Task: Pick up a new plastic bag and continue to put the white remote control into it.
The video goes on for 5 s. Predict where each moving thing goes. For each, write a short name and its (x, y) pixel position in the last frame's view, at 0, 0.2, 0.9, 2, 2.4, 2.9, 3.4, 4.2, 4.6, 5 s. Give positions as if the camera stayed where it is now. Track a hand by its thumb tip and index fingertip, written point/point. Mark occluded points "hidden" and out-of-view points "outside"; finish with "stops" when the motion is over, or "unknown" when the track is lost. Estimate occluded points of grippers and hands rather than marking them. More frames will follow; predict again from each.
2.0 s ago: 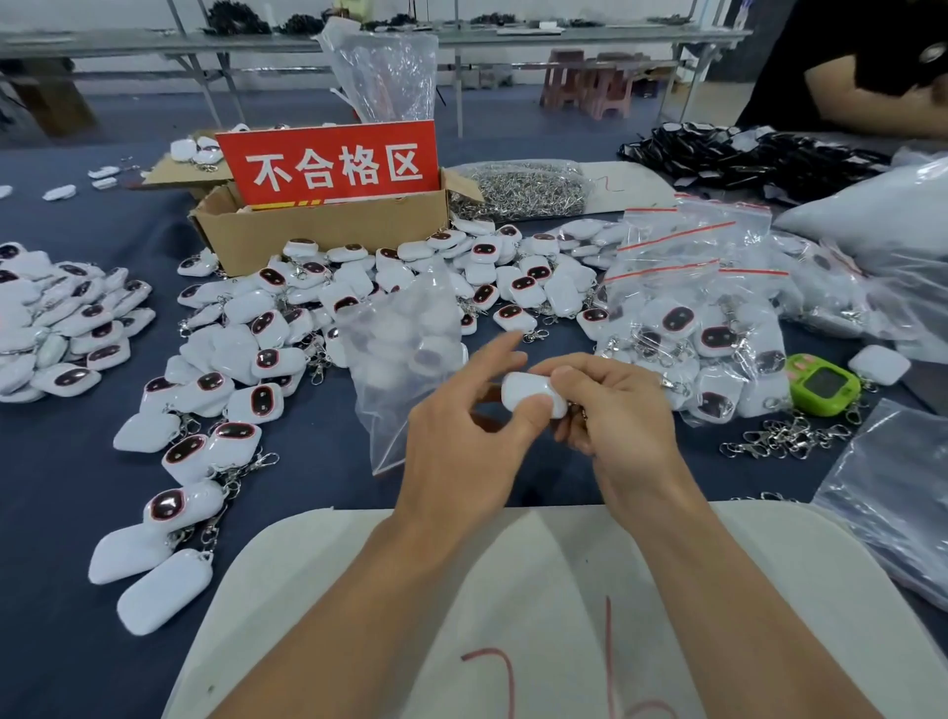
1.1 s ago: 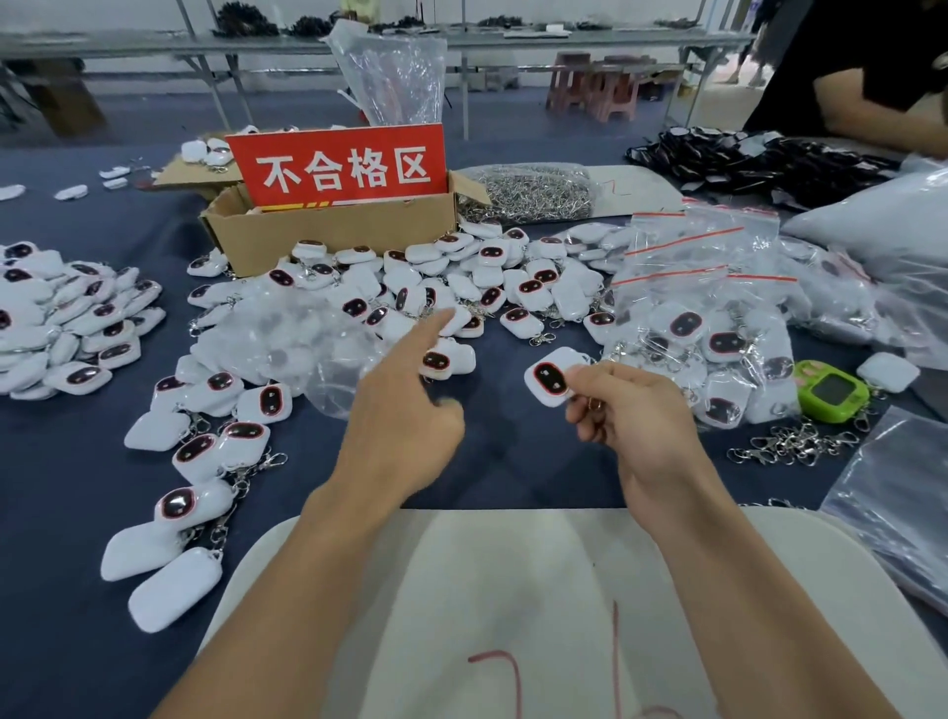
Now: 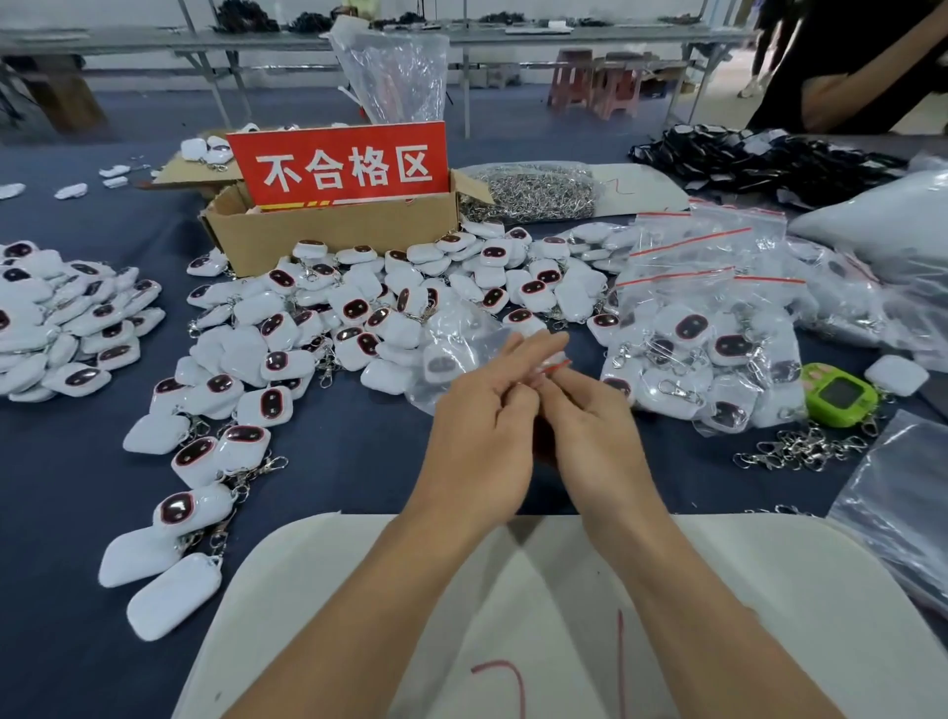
clear zip bag with red seal: (462, 356) (461, 331) (375, 311) (354, 422) stops
white keychain remote: (542, 374) hidden hidden (298, 461) stops
white keychain remote: (438, 361) (438, 361) (438, 361) (536, 410) (533, 412) (535, 401) (537, 385) (557, 404) (553, 392) (556, 396)
left hand: (516, 390)/(576, 333) (504, 364)/(513, 304) (325, 294)/(332, 220) (515, 416)/(545, 386) (519, 408)/(556, 391) (528, 391)/(556, 377) (535, 377)/(552, 353) (535, 413)/(552, 401) (542, 391)/(557, 382) (534, 393)/(542, 375)
right hand: (531, 381)/(512, 406) (510, 403)/(491, 414) (481, 415)/(493, 330) (538, 414)/(535, 390) (539, 412)/(531, 389) (545, 415)/(530, 380) (534, 404)/(527, 368) (572, 411)/(545, 377) (575, 373)/(554, 394) (558, 403)/(551, 400)

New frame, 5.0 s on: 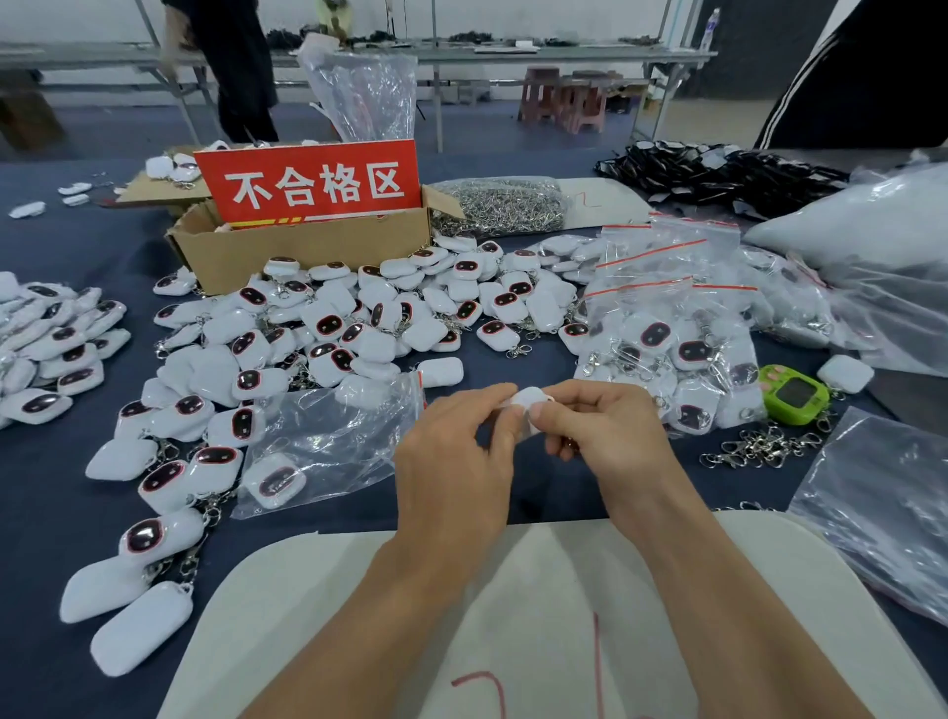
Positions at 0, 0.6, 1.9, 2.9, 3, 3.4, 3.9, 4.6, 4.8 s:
clear zip bag with red seal: (332, 437) (396, 420) (400, 424) (373, 431) stops
white keychain remote: (274, 480) (354, 465) (356, 468) (332, 474) stops
white keychain remote: (529, 406) (494, 403) (355, 419) (335, 424) stops
white keychain remote: (440, 372) (440, 372) (529, 397) (518, 423) (519, 422) (519, 422) (509, 411) (525, 405) (521, 410)
left hand: (508, 403)/(514, 386) (484, 413)/(489, 352) (500, 417)/(488, 377) (503, 408)/(526, 391) (503, 412)/(525, 390) (508, 412)/(525, 408) (497, 393)/(521, 386) (507, 408)/(515, 380) (503, 415)/(514, 393)
right hand: (532, 413)/(524, 410) (497, 410)/(490, 410) (534, 394)/(527, 408) (522, 421)/(514, 404) (522, 420)/(515, 409) (525, 421)/(516, 408) (509, 419)/(500, 412) (533, 412)/(528, 394) (532, 413)/(524, 399)

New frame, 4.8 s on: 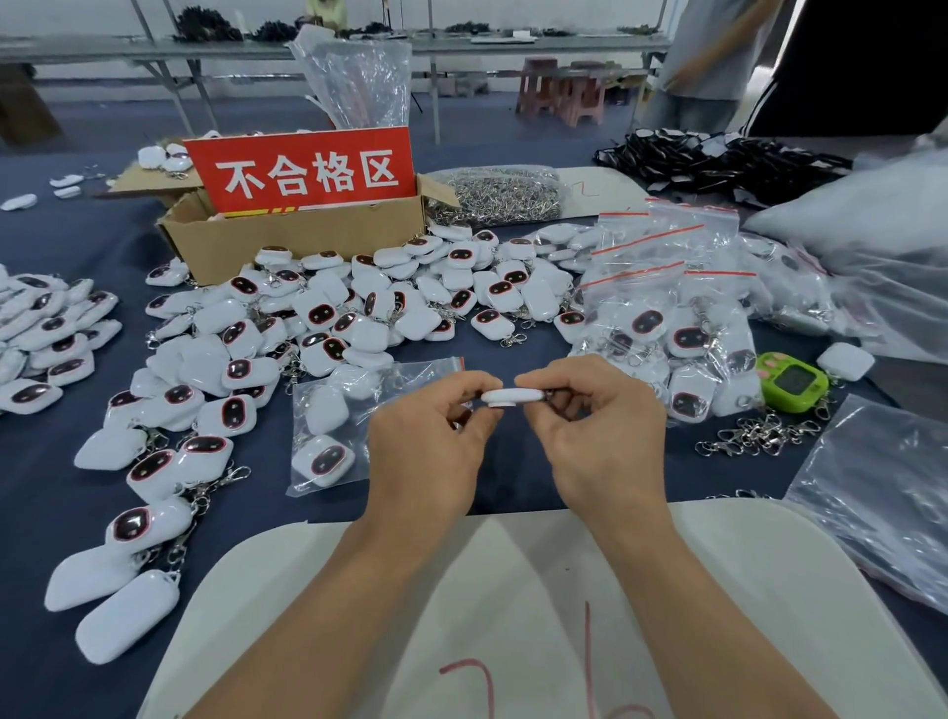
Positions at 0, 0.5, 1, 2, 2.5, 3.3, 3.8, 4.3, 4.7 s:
white keychain remote: (492, 325) (492, 325) (492, 325) (492, 325) (478, 328) (507, 400) (478, 470) (474, 471) (476, 457)
left hand: (495, 401)/(505, 378) (491, 420)/(511, 347) (451, 356)/(478, 382) (457, 392)/(441, 435) (457, 408)/(446, 450) (459, 396)/(449, 419) (458, 450)/(480, 445) (465, 447)/(476, 456) (481, 440)/(481, 443)
right hand: (525, 399)/(516, 384) (522, 397)/(510, 393) (520, 383)/(517, 414) (469, 424)/(456, 437) (485, 356)/(470, 338) (514, 393)/(516, 384) (491, 459)/(473, 453) (486, 458)/(467, 456) (473, 477)/(465, 451)

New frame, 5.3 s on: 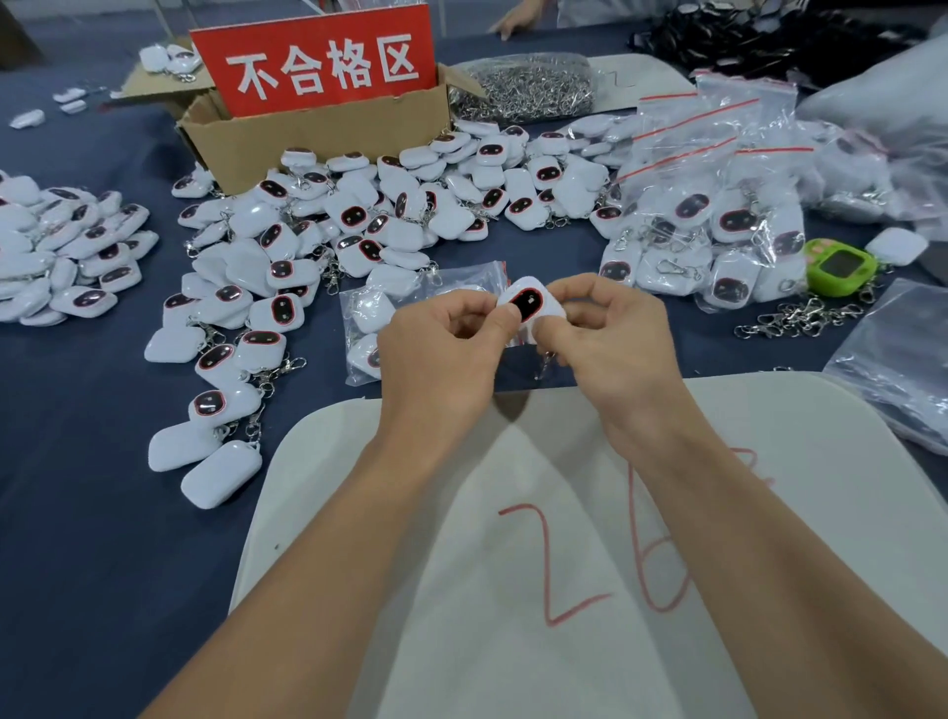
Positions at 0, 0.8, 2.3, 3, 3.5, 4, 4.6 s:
clear zip bag with red seal: (415, 308) (415, 308) (409, 320) (409, 320) (417, 314) (435, 314) (424, 316)
white keychain remote: hidden hidden hidden (451, 225) (589, 255) (582, 294) (542, 304)
left hand: (516, 301)/(520, 298) (504, 331)/(514, 275) (496, 312)/(480, 342) (496, 326)/(474, 339) (507, 305)/(507, 316) (492, 321)/(490, 296) (520, 297)/(520, 261)
right hand: (537, 326)/(535, 307) (531, 325)/(528, 299) (515, 331)/(497, 347) (477, 247)/(446, 217) (594, 254)/(575, 259) (588, 295)/(573, 291) (546, 305)/(525, 313)

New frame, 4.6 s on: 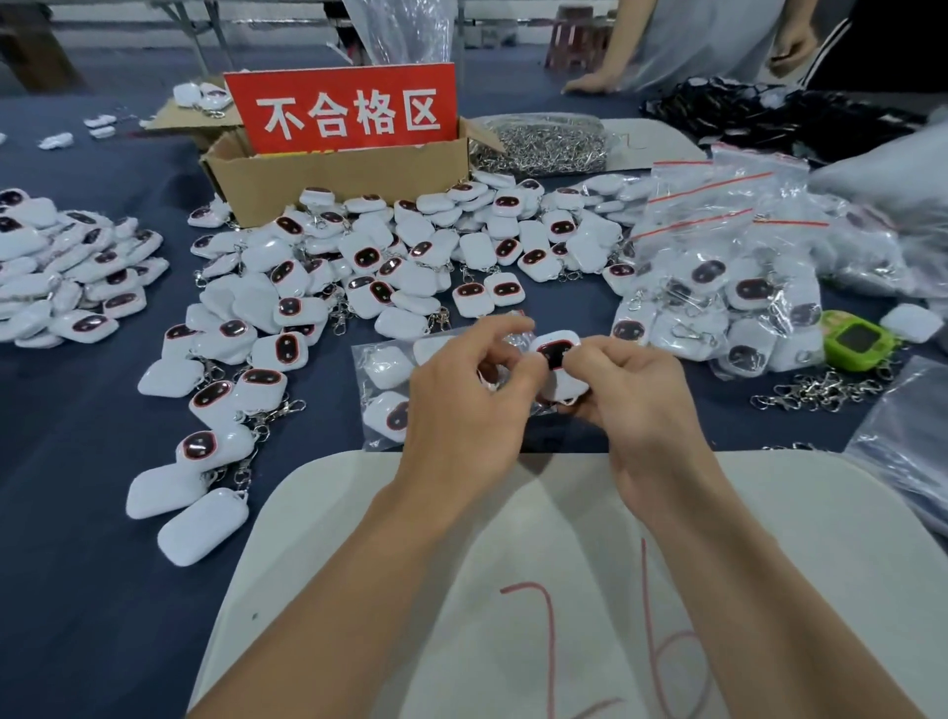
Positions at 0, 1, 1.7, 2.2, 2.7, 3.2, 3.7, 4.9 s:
clear zip bag with red seal: (430, 379) (430, 379) (430, 379) (430, 379) (449, 381) (446, 372) (467, 370) (484, 377)
white keychain remote: (558, 365) (540, 353) (528, 374) (553, 355) (587, 337) (520, 349) hidden hidden
left hand: (536, 356)/(538, 319) (534, 343)/(537, 324) (514, 387)/(518, 373) (552, 377)/(550, 328) (538, 362)/(520, 388) (539, 372)/(522, 400) (409, 297)/(428, 303) (473, 346)/(473, 342)
right hand: (563, 365)/(540, 372) (541, 375)/(517, 345) (553, 381)/(549, 343) (583, 350)/(563, 335) (607, 338)/(595, 367) (545, 348)/(551, 376) (476, 357)/(494, 368) (571, 335)/(528, 273)

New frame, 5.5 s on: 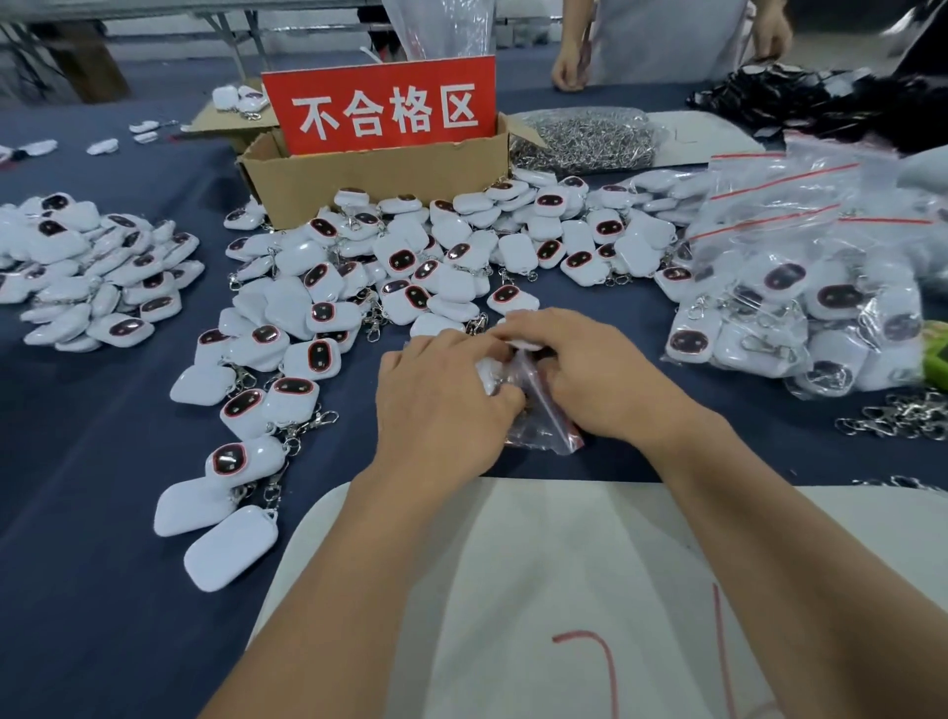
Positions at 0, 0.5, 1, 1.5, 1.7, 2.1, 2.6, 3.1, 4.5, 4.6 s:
clear zip bag with red seal: (511, 403) (508, 403) (486, 408) (486, 408) (486, 408) (486, 408) (486, 408) (486, 408) (468, 394) (467, 390)
white keychain remote: (524, 341) (615, 332) (579, 359) (595, 367) (592, 374) (593, 359) (606, 356) (600, 367) (611, 364) (596, 370)
left hand: (511, 371)/(507, 345) (516, 345)/(536, 331) (552, 346)/(568, 313) (567, 343)/(574, 322) (573, 345)/(577, 326) (569, 337)/(564, 324) (559, 359)/(565, 325) (558, 381)/(579, 308) (570, 373)/(547, 410) (567, 367)/(547, 406)
right hand: (510, 366)/(489, 343) (631, 321)/(617, 302) (581, 363)/(568, 340) (583, 359)/(572, 336) (581, 378)/(564, 344) (582, 367)/(555, 356) (597, 345)/(597, 332) (590, 348)/(589, 336) (609, 339)/(612, 357) (594, 356)/(592, 376)

